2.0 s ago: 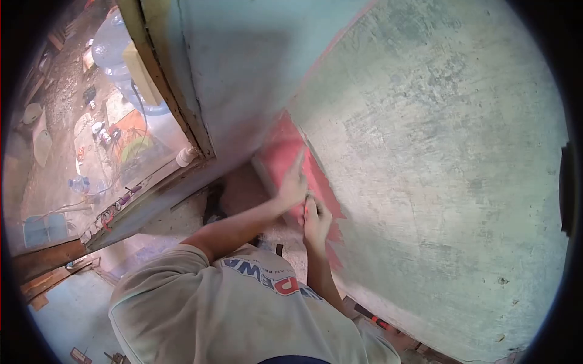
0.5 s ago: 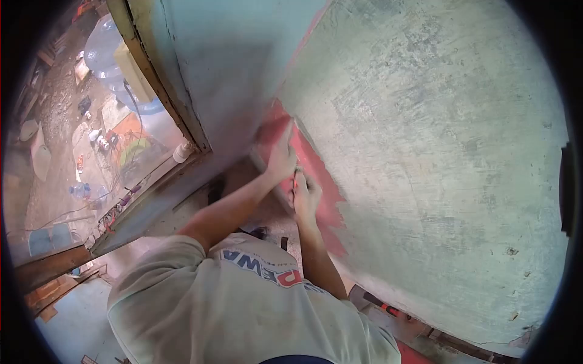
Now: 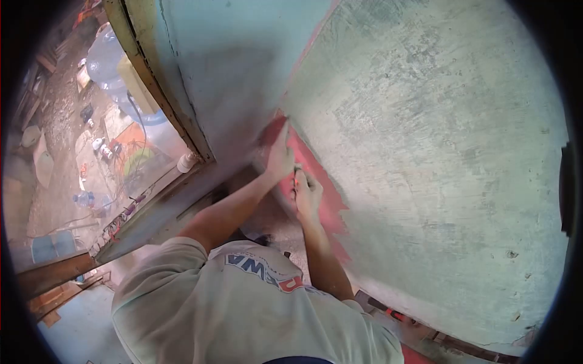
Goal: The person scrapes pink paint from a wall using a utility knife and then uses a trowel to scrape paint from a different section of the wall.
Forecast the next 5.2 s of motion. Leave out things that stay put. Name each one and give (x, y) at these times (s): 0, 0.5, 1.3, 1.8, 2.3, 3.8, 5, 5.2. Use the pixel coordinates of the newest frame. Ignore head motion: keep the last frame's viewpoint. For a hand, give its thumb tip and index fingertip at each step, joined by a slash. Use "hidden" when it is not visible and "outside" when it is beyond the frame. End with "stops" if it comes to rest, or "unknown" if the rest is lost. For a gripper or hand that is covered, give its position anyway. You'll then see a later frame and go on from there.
pointed metal trowel with black and orange handle: (295, 164) (315, 199) (309, 197) (296, 171) (280, 153) (280, 149) (315, 193) (319, 211)
left hand: (288, 149)/(285, 121) (303, 183)/(304, 153) (302, 183)/(304, 155) (286, 154)/(286, 128) (275, 142)/(275, 116) (277, 137)/(275, 112) (312, 184)/(311, 151) (312, 191)/(319, 163)
right hand: (300, 171)/(292, 178) (310, 204)/(308, 204) (310, 203)/(305, 205) (295, 178)/(291, 184) (280, 158)/(278, 168) (284, 157)/(280, 162) (320, 206)/(314, 203) (321, 218)/(315, 214)

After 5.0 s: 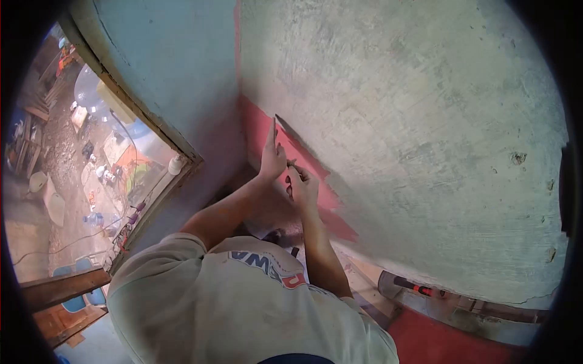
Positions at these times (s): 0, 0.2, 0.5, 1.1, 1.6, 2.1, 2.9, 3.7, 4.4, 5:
pointed metal trowel with black and orange handle: (287, 160) (295, 177) (294, 173) (341, 220) (332, 214) (311, 193) (311, 202) (288, 175) (295, 182) (287, 169)
left hand: (282, 152)/(274, 121) (286, 161)/(284, 131) (284, 159)/(284, 130) (336, 215)/(330, 179) (327, 205)/(322, 173) (307, 185)/(298, 153) (306, 191)/(303, 157) (283, 165)/(280, 134) (288, 171)/(288, 138) (284, 164)/(280, 132)
right hand: (294, 172)/(289, 171) (296, 183)/(291, 181) (296, 181)/(291, 180) (341, 231)/(347, 217) (334, 223)/(335, 211) (316, 205)/(318, 193) (308, 207)/(311, 196) (289, 184)/(293, 173) (297, 190)/(300, 179) (291, 181)/(293, 168)

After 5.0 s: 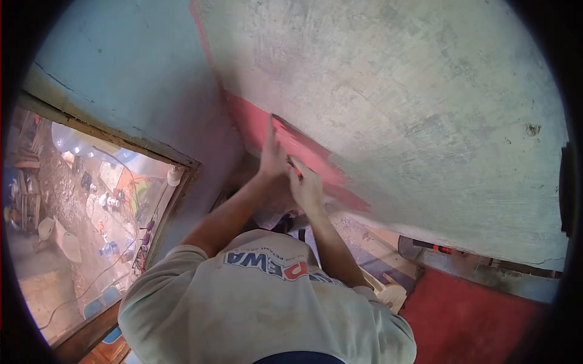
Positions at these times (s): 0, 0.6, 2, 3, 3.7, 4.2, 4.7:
pointed metal trowel with black and orange handle: (287, 157) (307, 174) (337, 192) (338, 191) (357, 206) (357, 206) (331, 227)
left hand: (282, 152)/(272, 120) (297, 165)/(288, 131) (334, 187)/(322, 154) (336, 188)/(324, 155) (347, 191)/(342, 159) (349, 189)/(340, 158) (332, 217)/(334, 203)
right hand: (293, 170)/(293, 156) (312, 187)/(314, 174) (346, 208)/(345, 196) (347, 207)/(349, 196) (357, 221)/(359, 209) (359, 221)/(358, 207) (338, 241)/(343, 235)

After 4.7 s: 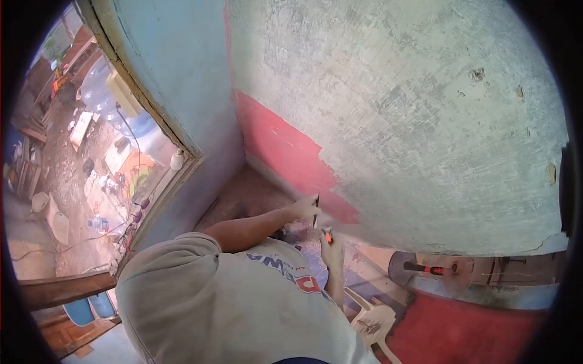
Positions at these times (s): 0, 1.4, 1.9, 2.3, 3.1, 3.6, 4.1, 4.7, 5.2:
pointed metal trowel with black and orange handle: (318, 221) (329, 197) (344, 197) (348, 207) (334, 206) (330, 235) (328, 237) (334, 228) (338, 228)
left hand: (319, 213)/(323, 201) (322, 185)/(320, 158) (337, 192)/(328, 166) (342, 201)/(335, 175) (330, 202)/(321, 176) (335, 239)/(329, 219) (326, 240)/(326, 242) (334, 226)/(335, 227) (339, 223)/(338, 226)
right hand: (324, 233)/(329, 230) (331, 206)/(334, 189) (349, 203)/(349, 191) (353, 213)/(355, 202) (341, 210)/(340, 205) (333, 252)/(338, 245) (329, 242)/(329, 240) (338, 226)/(335, 228) (344, 226)/(340, 227)

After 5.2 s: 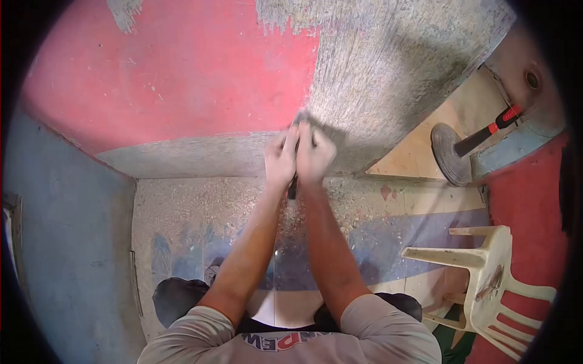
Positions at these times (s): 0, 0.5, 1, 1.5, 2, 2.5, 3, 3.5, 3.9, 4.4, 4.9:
pointed metal trowel with black and orange handle: (298, 146) (297, 155) (297, 153) (297, 165) (292, 172) (293, 175) (294, 160) (293, 145) (290, 160) (290, 147) (287, 165)
left hand: (291, 133)/(298, 143) (292, 137)/(301, 146) (292, 132)/(301, 140) (292, 146)/(301, 151) (284, 153)/(292, 161) (287, 157)/(293, 162) (290, 138)/(298, 145) (288, 125)/(296, 130) (283, 138)/(293, 144) (286, 129)/(295, 133) (281, 152)/(291, 152)
right hand: (304, 126)/(302, 140) (305, 131)/(302, 146) (306, 126)/(305, 143) (303, 141)/(304, 152) (297, 147)/(299, 160) (299, 150)/(300, 166) (302, 130)/(302, 149) (304, 115)/(302, 134) (297, 131)/(299, 149) (299, 119)/(299, 137) (291, 151)/(287, 153)

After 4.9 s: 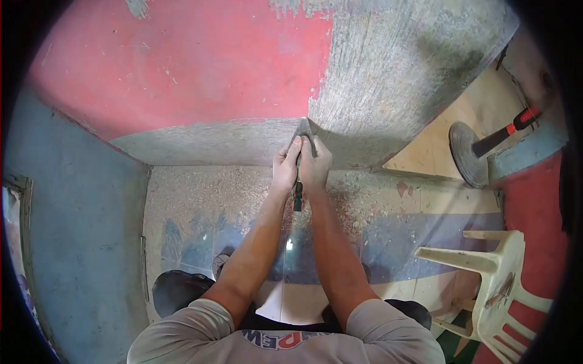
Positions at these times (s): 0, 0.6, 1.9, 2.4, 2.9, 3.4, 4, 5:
pointed metal trowel with black and orange handle: (302, 153) (303, 158) (300, 161) (300, 154) (299, 147) (299, 136) (299, 157) (296, 152)
left hand: (296, 139)/(306, 140) (295, 140)/(304, 150) (292, 143)/(303, 149) (293, 139)/(304, 146) (292, 129)/(303, 137) (291, 122)/(302, 132) (291, 141)/(302, 148) (288, 137)/(298, 144)
right hand: (306, 139)/(302, 141) (306, 144)/(306, 148) (304, 147)/(304, 150) (305, 140)/(306, 146) (305, 129)/(305, 137) (304, 120)/(304, 133) (303, 142)/(304, 147) (300, 139)/(301, 146)

